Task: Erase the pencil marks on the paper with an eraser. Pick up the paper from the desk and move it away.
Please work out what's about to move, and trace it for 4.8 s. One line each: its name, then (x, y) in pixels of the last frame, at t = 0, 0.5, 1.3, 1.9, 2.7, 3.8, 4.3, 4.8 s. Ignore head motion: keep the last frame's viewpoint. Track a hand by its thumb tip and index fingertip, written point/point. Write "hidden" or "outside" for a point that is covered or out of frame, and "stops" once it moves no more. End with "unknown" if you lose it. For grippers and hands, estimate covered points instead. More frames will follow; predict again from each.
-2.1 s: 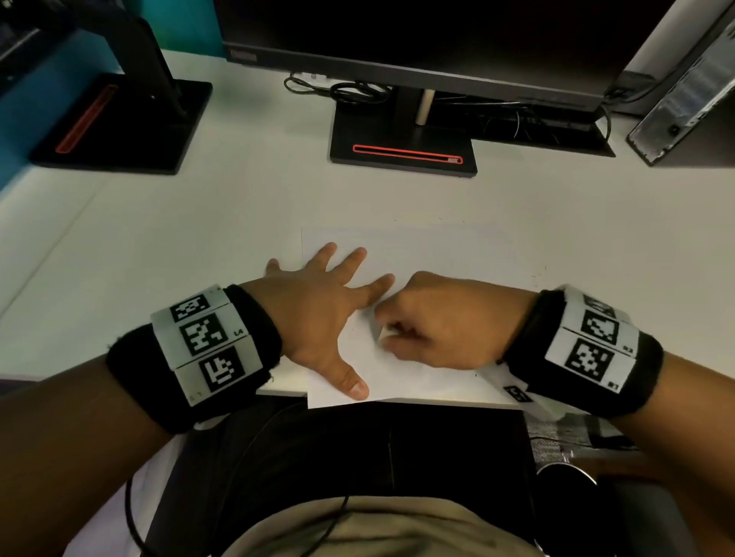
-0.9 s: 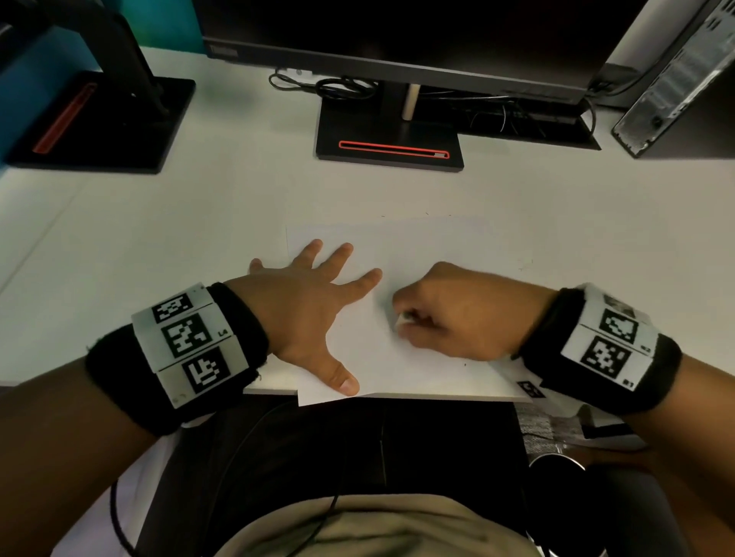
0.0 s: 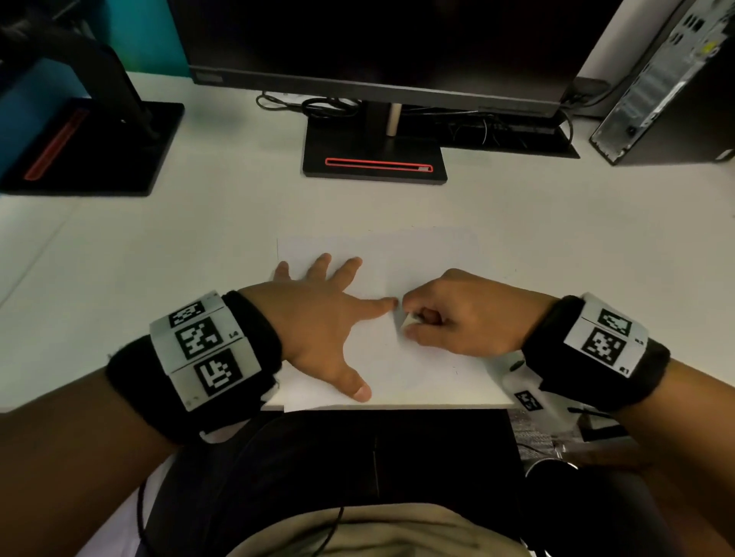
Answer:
small white eraser: (410, 322) (401, 332) (405, 340) (404, 338) (425, 354) (520, 274) (562, 172) (630, 159)
white sheet of paper: (385, 317) (385, 317) (385, 317) (385, 317) (385, 317) (394, 283) (477, 193) (503, 146)
left hand: (364, 398)/(395, 294) (370, 399)/(395, 296) (369, 398)/(398, 293) (368, 399)/(398, 295) (366, 400)/(398, 293) (330, 266)/(322, 230) (412, 120)/(425, 110) (420, 51)/(437, 30)
right hand: (404, 327)/(437, 330) (397, 337)/(401, 341) (400, 343)/(424, 345) (400, 341)/(424, 342) (417, 357)/(441, 358) (515, 277)/(528, 302) (560, 175)/(547, 180) (616, 168)/(604, 158)

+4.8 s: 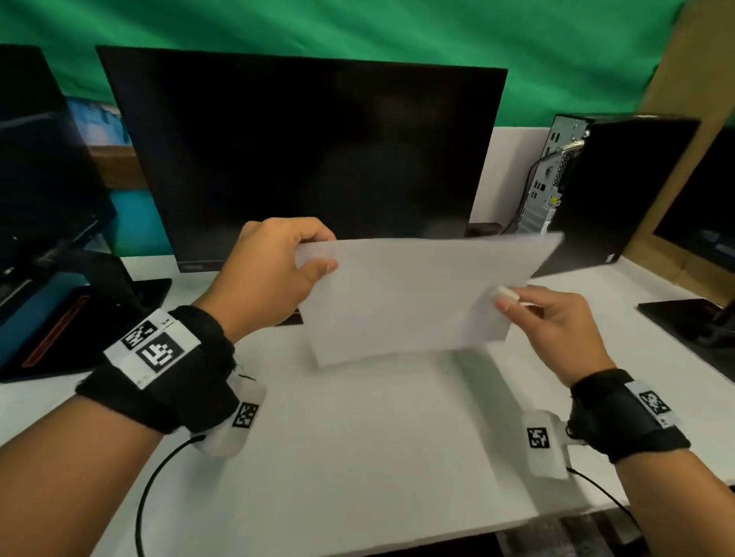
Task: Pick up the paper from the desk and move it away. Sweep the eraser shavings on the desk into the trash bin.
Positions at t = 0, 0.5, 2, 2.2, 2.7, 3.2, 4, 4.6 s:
small white eraser: (506, 294) (509, 280) hidden (160, 407) stops
white sheet of paper: (413, 296) (417, 288) (129, 411) stops
right hand: (494, 304)/(486, 296) (496, 287)/(491, 285) unknown

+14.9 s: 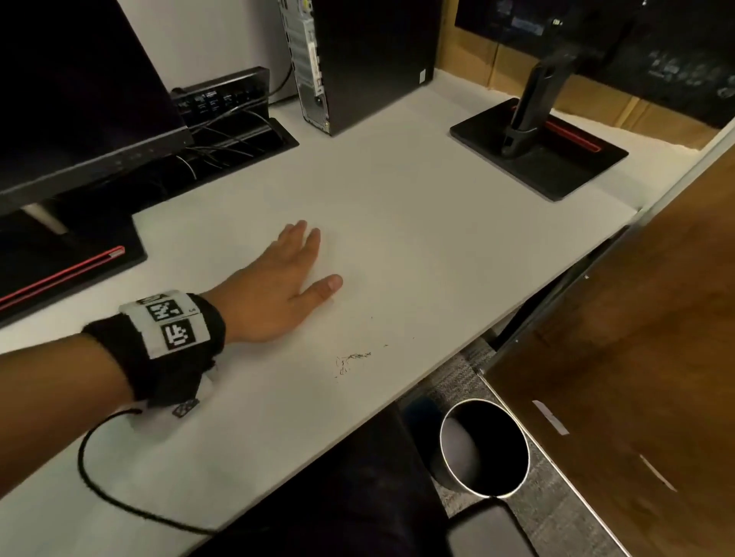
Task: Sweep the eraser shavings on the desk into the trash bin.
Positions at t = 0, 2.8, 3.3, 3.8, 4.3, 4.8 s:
round metal trash bin: (481, 450) (480, 432) (460, 409) (454, 419) (460, 427) (484, 393)
dark eraser shavings: (350, 361) (350, 361) (350, 361) (366, 358) hidden hidden

